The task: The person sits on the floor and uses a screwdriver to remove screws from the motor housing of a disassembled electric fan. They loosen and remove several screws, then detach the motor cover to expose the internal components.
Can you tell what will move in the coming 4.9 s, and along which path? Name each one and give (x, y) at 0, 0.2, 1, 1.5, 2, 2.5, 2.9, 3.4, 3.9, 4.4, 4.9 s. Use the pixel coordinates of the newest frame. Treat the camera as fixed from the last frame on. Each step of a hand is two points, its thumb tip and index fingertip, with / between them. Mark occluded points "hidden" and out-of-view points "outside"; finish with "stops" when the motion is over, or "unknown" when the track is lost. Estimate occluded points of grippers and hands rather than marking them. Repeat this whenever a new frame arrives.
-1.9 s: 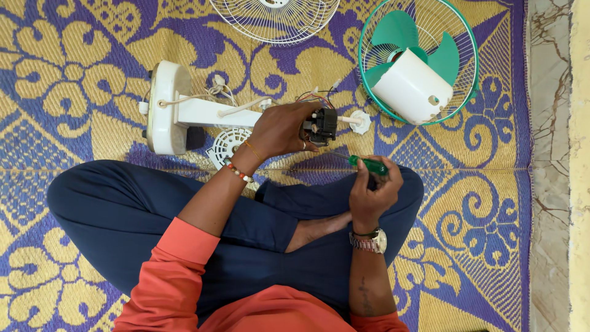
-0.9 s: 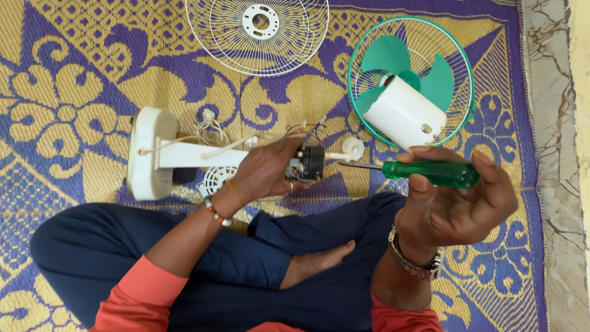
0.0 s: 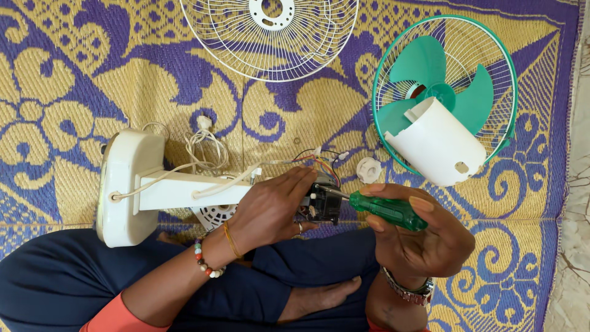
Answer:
green-handled screwdriver: (373, 206) (369, 205) (362, 222) (360, 217) (359, 224) (364, 217) (366, 210) (371, 221) (367, 211) (366, 219) (367, 213)
right hand: (373, 216)/(425, 197) (373, 215)/(422, 196) (355, 243)/(401, 227) (367, 249)/(385, 223) (360, 262)/(397, 244) (384, 249)/(403, 227) (390, 239)/(406, 220) (379, 258)/(407, 235) (384, 227)/(410, 217) (369, 248)/(401, 231) (382, 242)/(409, 220)

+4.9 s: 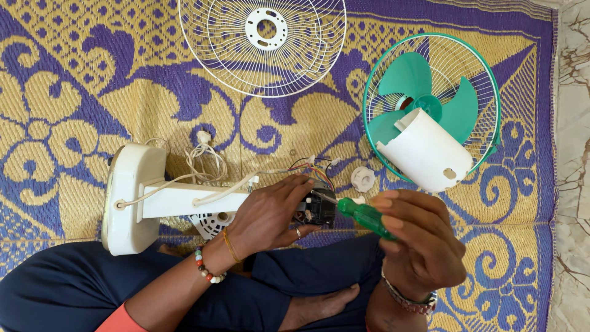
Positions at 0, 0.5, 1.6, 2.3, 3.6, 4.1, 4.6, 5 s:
green-handled screwdriver: (356, 211) (355, 216) (356, 216) (356, 215) (355, 219) stops
right hand: (370, 237)/(395, 216) (364, 240)/(392, 224) (370, 234)/(386, 222) (369, 230)/(392, 220) (368, 235)/(389, 221) (348, 260)/(381, 239) (365, 241)/(385, 233) (357, 248)/(377, 229)

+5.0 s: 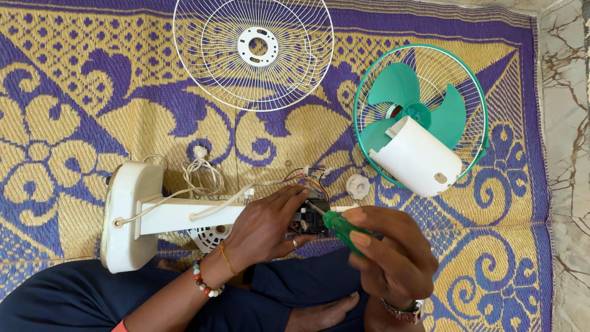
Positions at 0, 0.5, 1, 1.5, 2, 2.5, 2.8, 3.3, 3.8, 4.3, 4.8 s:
green-handled screwdriver: (340, 227) (343, 223) (340, 220) (342, 218) (357, 220) (346, 218) (344, 217) (350, 225) (343, 216) (346, 221) (342, 218)
right hand: (344, 251)/(362, 233) (351, 241)/(373, 231) (349, 243)/(366, 226) (350, 230)/(373, 214) (376, 240)/(406, 221) (359, 231)/(381, 215) (355, 228)/(374, 213) (359, 237)/(390, 225) (346, 228)/(368, 213) (352, 233)/(377, 221) (346, 231)/(366, 218)

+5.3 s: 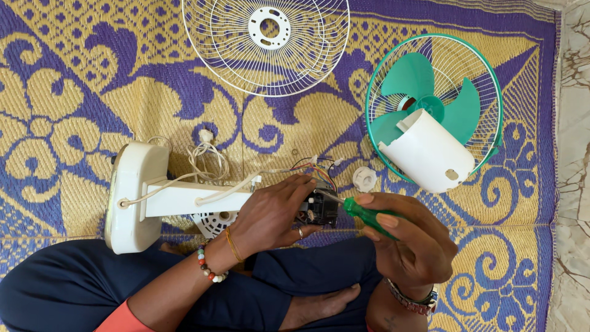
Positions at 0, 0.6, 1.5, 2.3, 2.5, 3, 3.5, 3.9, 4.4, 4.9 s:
green-handled screwdriver: (357, 210) (368, 214) (368, 212) (369, 209) (361, 207) (364, 206) (362, 205) (372, 196) (367, 201) (414, 211)
right hand: (361, 223)/(385, 208) (378, 228)/(408, 214) (382, 225)/(408, 209) (384, 223)/(409, 205) (371, 221)/(390, 204) (373, 215)/(397, 202) (373, 212)/(396, 200) (388, 206)/(411, 190) (381, 209)/(399, 194) (385, 206)/(411, 190)

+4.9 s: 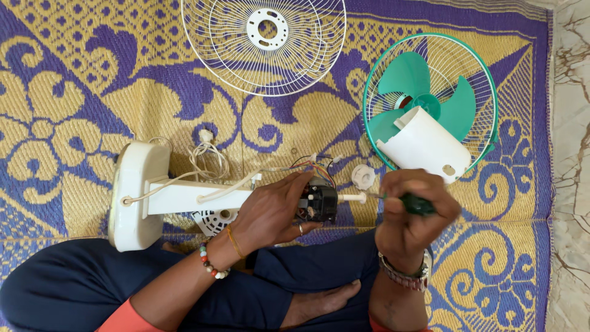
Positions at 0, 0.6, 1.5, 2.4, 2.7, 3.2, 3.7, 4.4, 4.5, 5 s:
green-handled screwdriver: (409, 202) (349, 182) (336, 176) (336, 177) (354, 208) (314, 233) (341, 259) (339, 230) (340, 233) (389, 245)
black fan gearbox with white knob shaft: (323, 203) (323, 203) (323, 203) (323, 203) (323, 203) (323, 203) (323, 203) (307, 203) (309, 206) (361, 217)
left hand: (315, 227)/(309, 173) (310, 232)/(299, 191) (306, 233)/(297, 187) (305, 237)/(296, 189) (305, 237)/(298, 191) (302, 228)/(294, 184) (299, 227)/(293, 183) (297, 230)/(294, 180) stops
right hand: (381, 198)/(406, 182) (310, 192)/(317, 183) (301, 193)/(315, 182) (305, 194)/(330, 183) (316, 221)/(336, 214) (295, 242)/(292, 233) (319, 259)/(314, 253) (304, 226)/(315, 194) (306, 227)/(316, 197) (355, 234)/(378, 209)

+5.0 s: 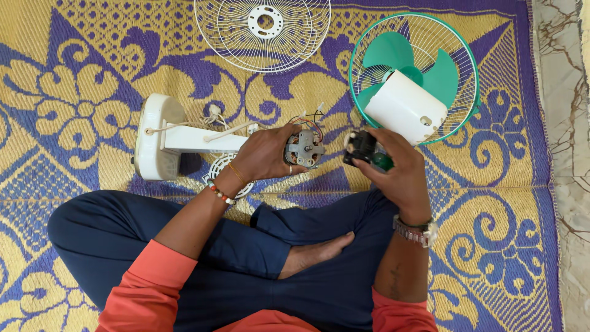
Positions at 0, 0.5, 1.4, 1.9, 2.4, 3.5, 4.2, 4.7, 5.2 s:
green-handled screwdriver: (387, 164) (346, 183) (352, 164) (347, 156) (345, 158) (348, 149) (342, 152) stops
black fan gearbox with white knob shaft: (360, 148) (328, 176) stops
left hand: (305, 172)/(300, 129) (303, 174)/(299, 131) (299, 176)/(300, 131) (302, 173)/(299, 128) (303, 172)/(297, 130) (309, 170)/(300, 133) (294, 161)/(310, 148) (292, 169)/(303, 156) (291, 150)/(297, 142)
right hand: (356, 161)/(371, 131) (330, 192)/(324, 163) (349, 160)/(349, 152) (330, 151)/(332, 147) (328, 157)/(328, 159) (331, 144)/(332, 145) (327, 147)/(326, 148) stops

